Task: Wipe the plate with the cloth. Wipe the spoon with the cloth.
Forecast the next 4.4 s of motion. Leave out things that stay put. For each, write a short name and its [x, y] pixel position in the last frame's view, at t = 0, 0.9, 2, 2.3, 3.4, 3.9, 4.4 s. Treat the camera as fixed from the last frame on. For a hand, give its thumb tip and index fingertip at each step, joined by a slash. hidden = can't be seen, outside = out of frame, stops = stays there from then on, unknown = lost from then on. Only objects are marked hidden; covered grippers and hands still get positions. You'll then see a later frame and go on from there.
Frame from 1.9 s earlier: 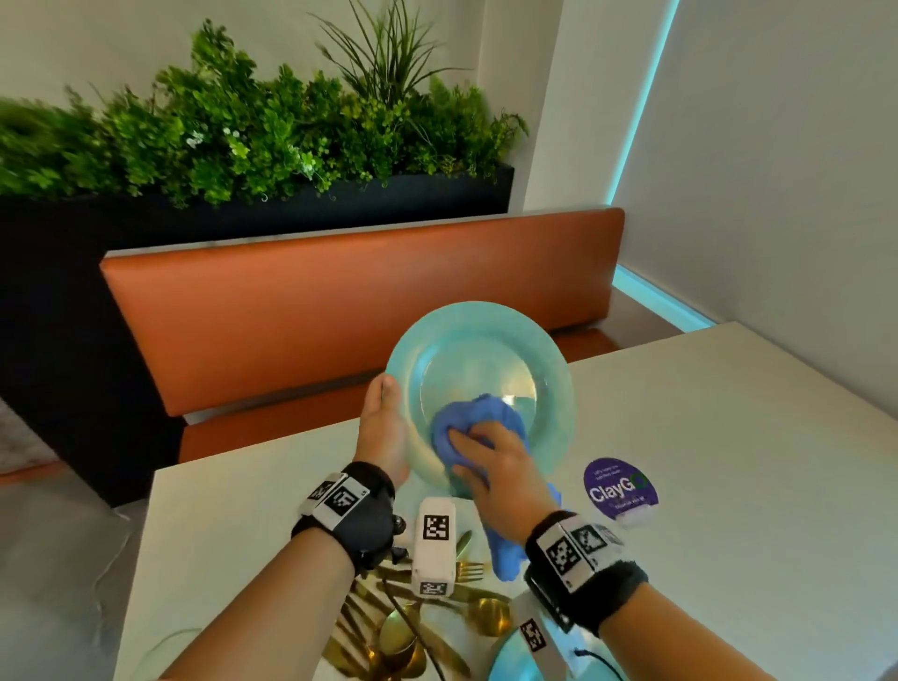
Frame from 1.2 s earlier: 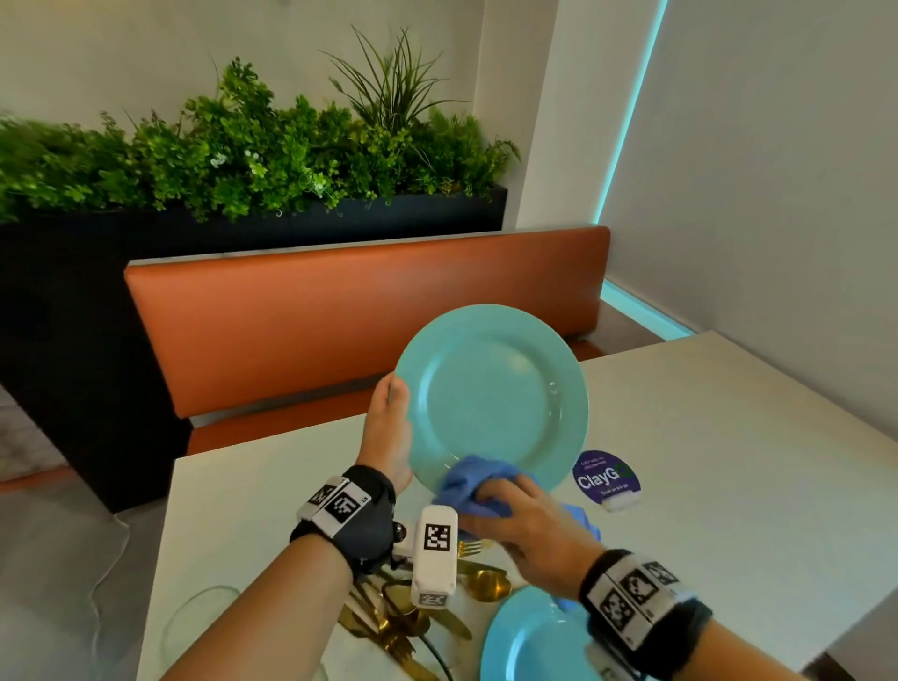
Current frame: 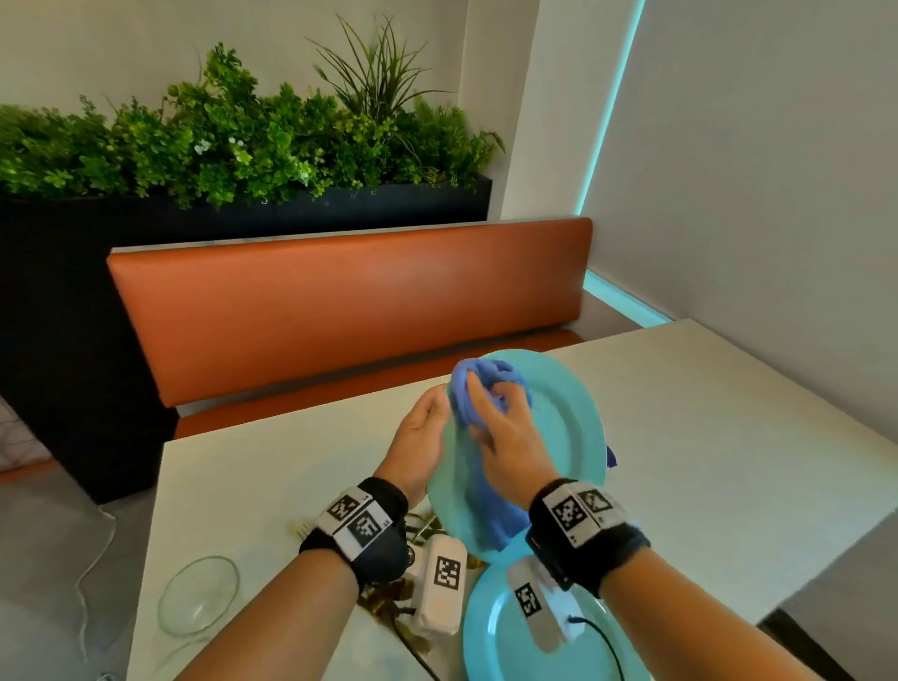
turquoise plate: [519, 449] [556, 611] [529, 610] stops
blue cloth: [488, 407] [642, 519] [574, 508] [546, 490] [506, 481] [420, 420] [434, 393]
gold spoon: hidden hidden hidden hidden [409, 439] [388, 455] [414, 411]
left hand: [446, 391]/[473, 393] [475, 552]/[492, 560] [425, 493]/[436, 496] [414, 517]/[422, 527] [424, 453]/[421, 448] [402, 434]/[405, 437] [401, 436]/[408, 450]
right hand: [479, 425]/[466, 376] [629, 480]/[621, 440] [557, 470]/[548, 432] [532, 456]/[522, 423] [523, 442]/[508, 445] [411, 410]/[435, 381] [427, 378]/[435, 384]

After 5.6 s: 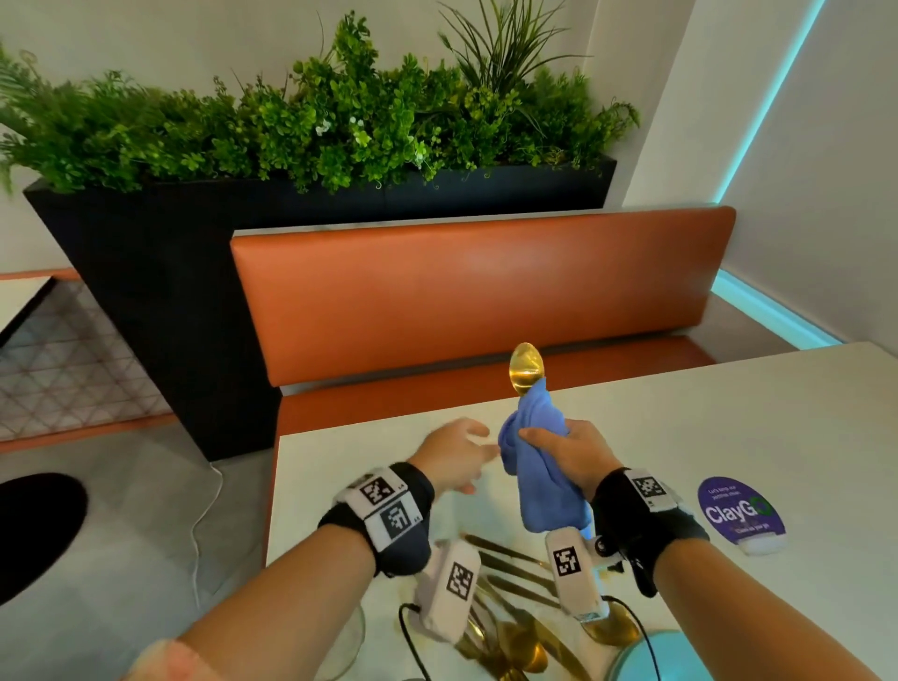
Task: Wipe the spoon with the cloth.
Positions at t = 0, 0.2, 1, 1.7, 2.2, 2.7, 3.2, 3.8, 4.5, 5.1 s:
blue cloth: [540, 461] [518, 458] [485, 455] [504, 474] [573, 462] [609, 462] [674, 519] [613, 503] [584, 436] [546, 426]
gold spoon: [530, 418] [498, 409] [450, 413] [404, 417] [384, 460] stops
gold spoon: [589, 616] [589, 616] [589, 616] [589, 616] [589, 616] [589, 616] [578, 619] [564, 485] [553, 477] [557, 414]
left hand: [497, 437]/[494, 436] [488, 409]/[495, 417] [454, 412]/[454, 416] [408, 404]/[398, 420] [379, 456]/[366, 456] [531, 535]/[524, 527] [549, 606]/[551, 604] [564, 490]/[563, 495] [553, 474]/[551, 490] [528, 458]/[535, 474]
right hand: [520, 425]/[528, 441] [489, 434]/[502, 443] [457, 442]/[472, 440] [490, 468]/[506, 463] [555, 446]/[566, 454] [589, 435]/[600, 450] [667, 477]/[666, 495] [639, 470]/[612, 479] [583, 407]/[586, 431] [534, 423]/[528, 436]

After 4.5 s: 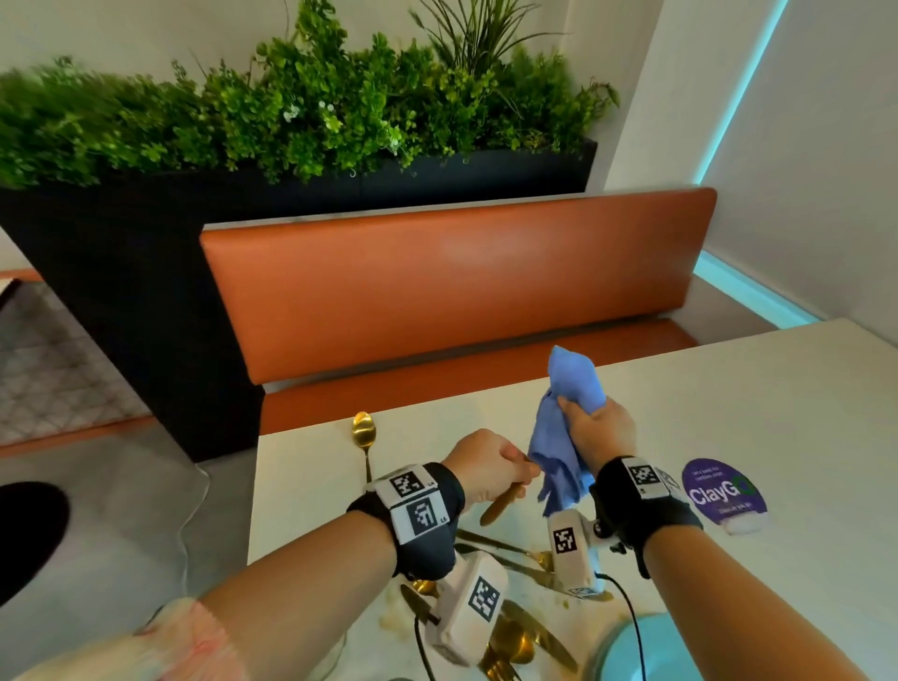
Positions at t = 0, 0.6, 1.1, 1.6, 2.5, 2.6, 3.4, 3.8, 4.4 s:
blue cloth: [565, 424] [527, 415] [508, 465] [479, 461] [534, 463] [538, 463] [657, 525] [662, 542] [642, 506]
gold spoon: [535, 468] [537, 403] [499, 407] [436, 401] [351, 459] stops
gold spoon: [505, 635] [505, 635] [505, 635] [505, 635] [505, 635] [505, 635] [505, 635] [483, 630] [528, 487]
left hand: [535, 465]/[533, 481] [509, 449]/[516, 465] [485, 416]/[500, 421] [449, 400]/[444, 412] [361, 466]/[341, 479] [353, 473]/[336, 471] [484, 575]/[485, 572] [476, 587]/[473, 588] [542, 486]/[535, 487]
right hand: [565, 395]/[568, 419] [515, 413]/[510, 427] [492, 455]/[494, 456] [450, 452]/[475, 462] [515, 442]/[531, 447] [518, 442]/[535, 448] [635, 489]/[649, 500] [637, 509]/[656, 523] [640, 470]/[638, 477]

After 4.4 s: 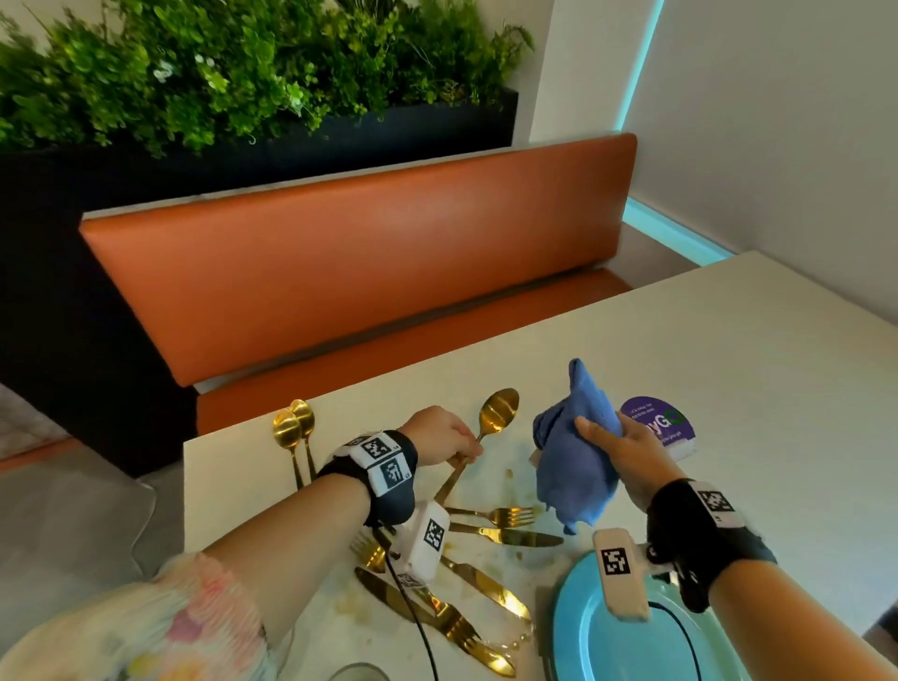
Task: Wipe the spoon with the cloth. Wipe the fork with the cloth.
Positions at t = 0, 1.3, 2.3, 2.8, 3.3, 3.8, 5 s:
blue cloth: [577, 449] [460, 400] [458, 410] [425, 424] [427, 459] [456, 445] [548, 477]
gold spoon: [473, 448] [435, 407] [459, 352] [402, 364] [306, 376] [301, 441] [297, 438]
left hand: [481, 446]/[476, 448] [434, 401]/[435, 402] [418, 391]/[428, 381] [400, 383]/[399, 390] [319, 373]/[315, 390] [303, 457]/[293, 460] [416, 553]/[411, 537]
right hand: [572, 415]/[572, 422] [448, 390]/[447, 404] [448, 380]/[451, 386] [404, 410]/[409, 408] [396, 447]/[407, 432] [431, 429]/[443, 421] [519, 454]/[534, 449]

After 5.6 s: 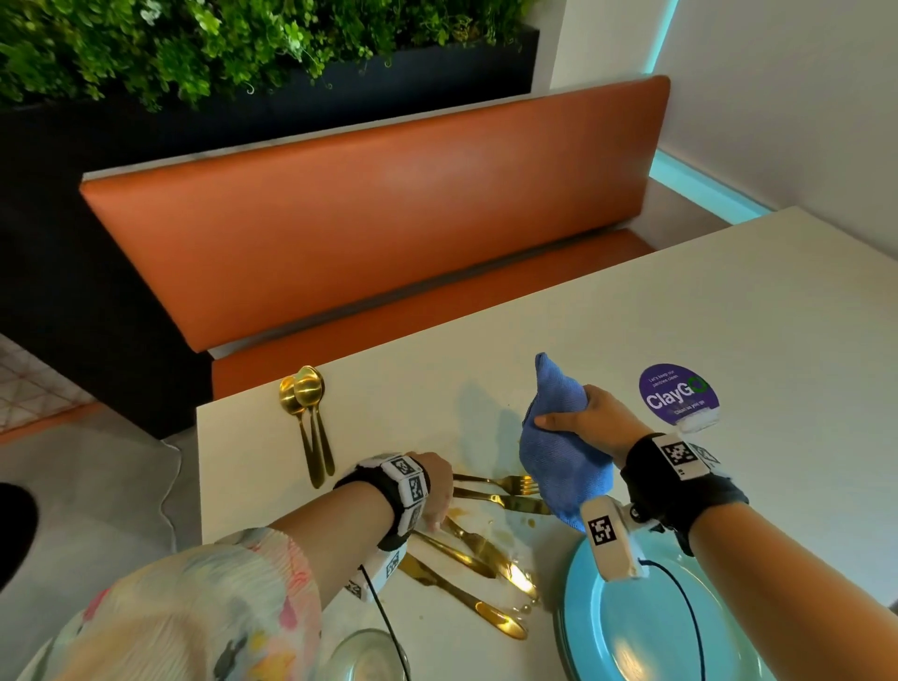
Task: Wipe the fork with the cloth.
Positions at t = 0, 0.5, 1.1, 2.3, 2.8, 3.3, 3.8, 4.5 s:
blue cloth: [561, 442] [528, 414] [526, 335] [482, 383] [483, 398] [449, 398] [450, 413] [507, 411]
gold fork: [435, 541] [448, 394] [476, 407] [476, 323] [450, 334] [403, 341] [329, 360] [307, 413]
left hand: [440, 525]/[435, 512] [450, 399]/[447, 404] [476, 411]/[468, 409] [462, 378]/[464, 398] [452, 340]/[465, 350] [409, 352]/[406, 353] [347, 360]/[334, 378] [320, 432]/[301, 434]
right hand: [529, 417]/[548, 410] [551, 356]/[531, 380] [528, 292]/[535, 307] [457, 353]/[466, 368] [452, 368]/[456, 381] [417, 387]/[429, 389] [417, 403]/[426, 405] [471, 393]/[486, 403]

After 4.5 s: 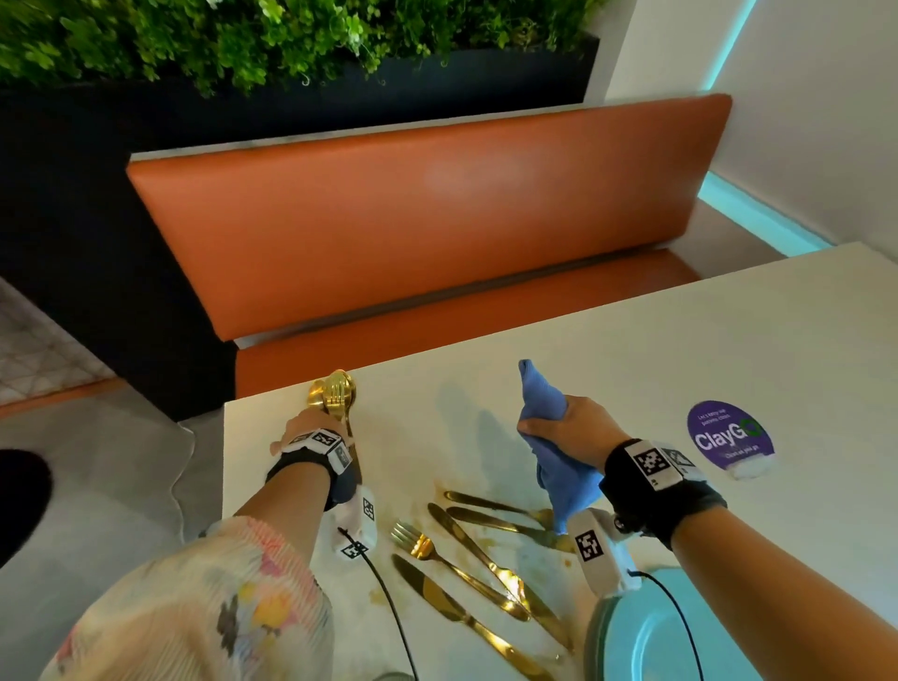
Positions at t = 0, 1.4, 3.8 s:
blue cloth: [557, 445] [595, 472] [519, 498]
gold fork: [505, 507] [572, 473] [353, 358]
left hand: [349, 441]/[329, 441] [553, 483]/[555, 490] [369, 354]/[361, 371]
right hand: [519, 421]/[534, 433] [581, 445]/[582, 447] [484, 455]/[489, 453]

